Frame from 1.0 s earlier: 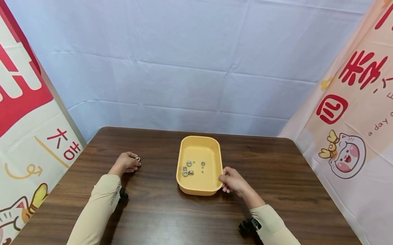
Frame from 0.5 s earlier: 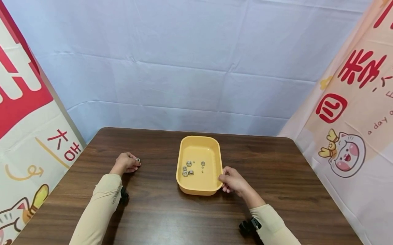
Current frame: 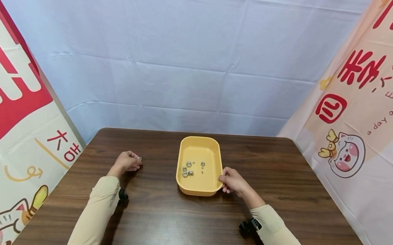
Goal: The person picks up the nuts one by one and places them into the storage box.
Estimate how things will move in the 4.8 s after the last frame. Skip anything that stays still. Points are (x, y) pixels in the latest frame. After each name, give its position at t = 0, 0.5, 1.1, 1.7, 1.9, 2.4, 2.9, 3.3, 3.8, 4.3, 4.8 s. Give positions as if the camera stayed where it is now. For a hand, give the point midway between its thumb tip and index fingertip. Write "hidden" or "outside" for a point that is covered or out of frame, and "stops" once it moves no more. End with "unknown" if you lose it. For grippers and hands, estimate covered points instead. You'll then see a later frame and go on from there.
silver metal hex nut: (140, 159) (143, 152) (148, 152) (158, 152) (161, 153) (170, 155) (178, 155) (185, 153) hidden hidden hidden
left hand: (144, 160) (147, 154) (153, 153) (164, 153) (166, 155) (175, 156) (183, 156) (190, 155) (190, 158) (197, 162) (204, 164)

